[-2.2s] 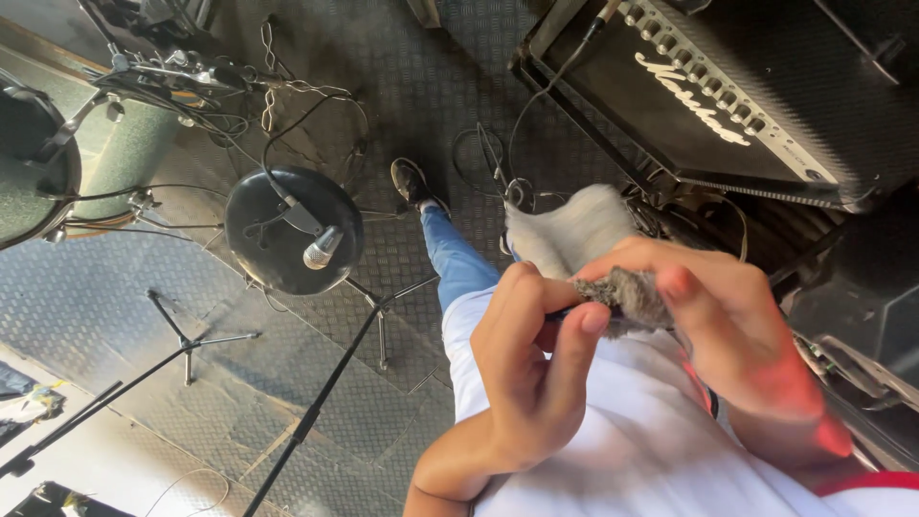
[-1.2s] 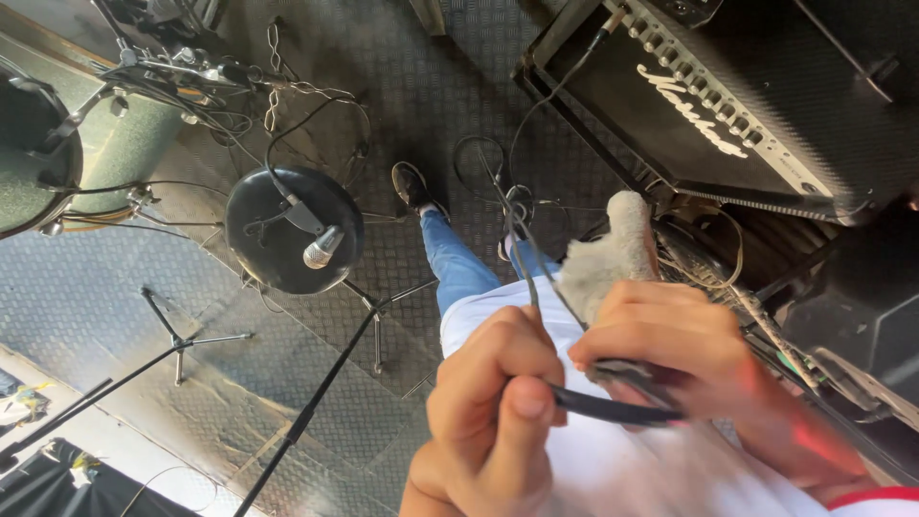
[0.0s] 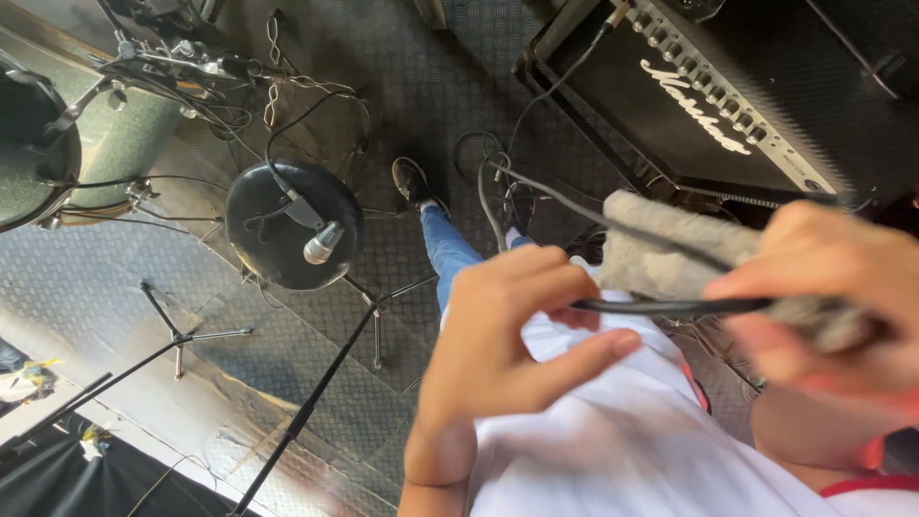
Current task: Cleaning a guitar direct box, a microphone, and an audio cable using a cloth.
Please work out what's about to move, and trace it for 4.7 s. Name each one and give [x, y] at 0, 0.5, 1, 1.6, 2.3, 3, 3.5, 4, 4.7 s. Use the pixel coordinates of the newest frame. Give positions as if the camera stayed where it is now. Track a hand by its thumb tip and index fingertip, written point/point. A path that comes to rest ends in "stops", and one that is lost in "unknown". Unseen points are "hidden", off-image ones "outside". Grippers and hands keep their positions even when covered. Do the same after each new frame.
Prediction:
grey cleaning cloth: [689, 256] [795, 244] [646, 250] [763, 285] [601, 310] [621, 279] [615, 287] [588, 265] [453, 287]
black audio cable: [668, 306] [661, 312] [624, 279] [619, 283] [512, 271] [481, 262] [491, 244] [535, 324] [390, 325]
left hand: [630, 343]/[594, 326] [603, 345]/[627, 349] [660, 375]/[633, 348] [589, 317]/[578, 343] [568, 326]/[562, 379] [585, 314]/[573, 361] [598, 305]/[590, 336] [572, 310]/[554, 366] [283, 317]/[311, 366]
right hand: [741, 345]/[724, 290] [847, 222]/[835, 222] [666, 342]/[645, 324] [761, 321]/[714, 258] [592, 387]/[601, 308] [636, 342]/[666, 270] [579, 308]/[608, 247] [572, 339]/[625, 273] [457, 335]/[462, 306]

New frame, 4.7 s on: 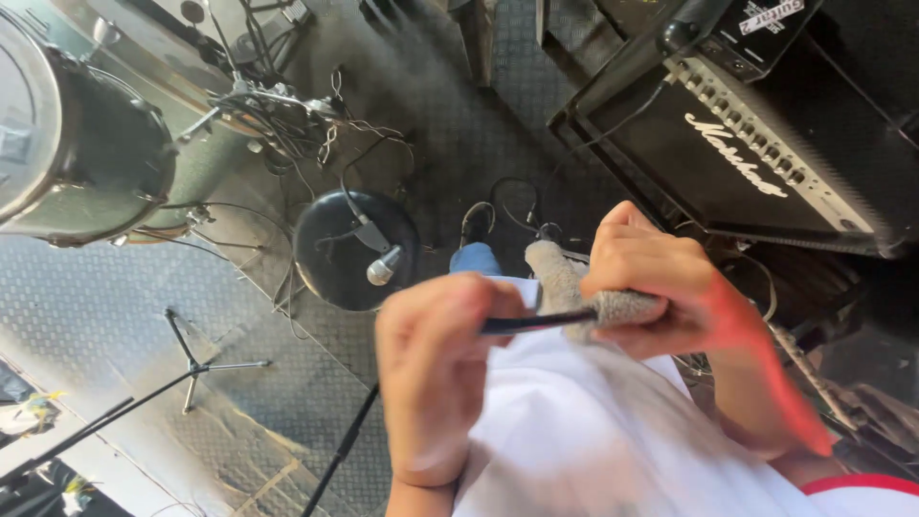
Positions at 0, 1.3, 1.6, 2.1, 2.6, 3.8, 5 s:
grey cleaning cloth: [582, 294] [581, 299] [560, 262] [588, 272] [611, 289] [609, 312] [650, 368]
black audio cable: [538, 322] [500, 246] [452, 262] [544, 282] [533, 238] [585, 337] [594, 351]
left hand: [464, 304]/[480, 352] [556, 197]/[523, 254] [316, 150]/[325, 238] [608, 315]/[502, 307] [443, 169]/[407, 193] [641, 367]/[573, 349] [589, 362]/[583, 331]
right hand: [583, 340]/[593, 312] [542, 298]/[558, 267] [577, 299]/[574, 274] [561, 314]/[588, 286] [629, 313]/[632, 283] [570, 365]/[603, 375] [631, 401]/[661, 376]

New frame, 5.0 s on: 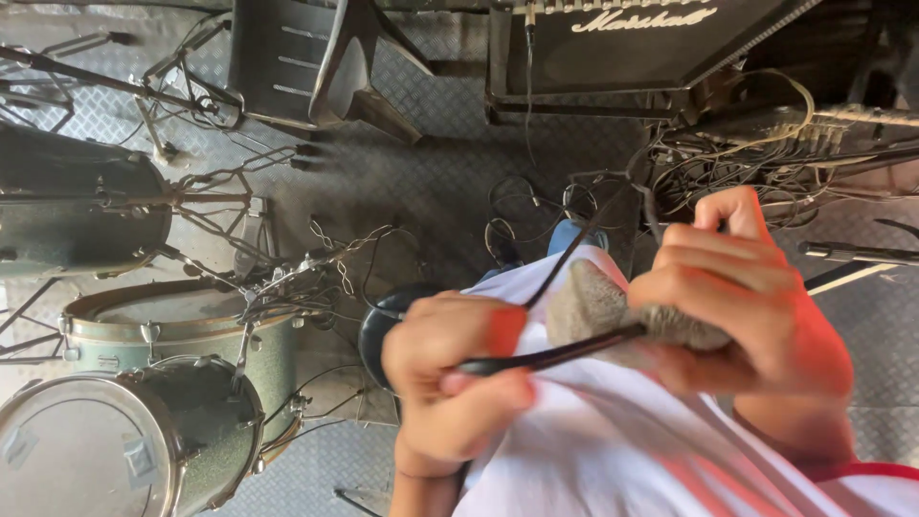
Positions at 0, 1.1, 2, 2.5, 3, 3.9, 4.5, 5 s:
grey cleaning cloth: [625, 313] [731, 265] [810, 194] [838, 160] outside [892, 78] [869, 113] [899, 181]
black audio cable: [560, 353] [659, 286] [803, 208] [791, 239] [904, 160] [914, 143] [844, 201] [880, 220]
left hand: [532, 398]/[529, 360] [590, 295]/[571, 260] outside/[826, 198] [751, 260]/[729, 329] outside outside [778, 181]/[745, 261] outside
right hand: [633, 349]/[636, 314] [745, 305]/[752, 276] [773, 229]/[826, 199] [855, 208]/[846, 162] outside [888, 148]/outside outside/[914, 127] [912, 247]/[904, 208]

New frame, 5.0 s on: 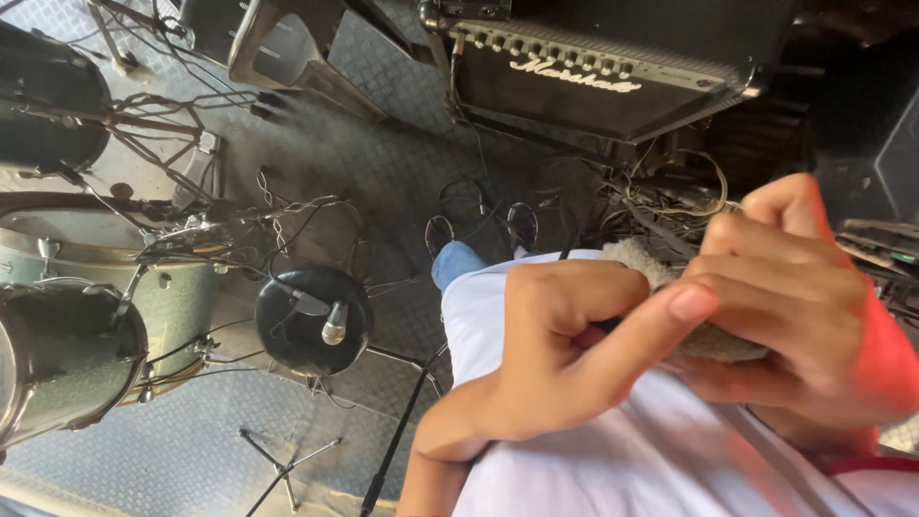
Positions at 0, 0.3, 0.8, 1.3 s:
grey cleaning cloth: [668, 294] [641, 292] [633, 257] [610, 271]
black audio cable: [610, 327] [611, 357] [627, 300] [618, 269]
left hand: [689, 305]/[601, 374] [542, 333]/[500, 397] [692, 307]/[602, 337] [636, 311]/[575, 360]
right hand: [662, 358]/[660, 320] [691, 349]/[683, 311] [622, 319]/[649, 287] [587, 363]/[616, 314]

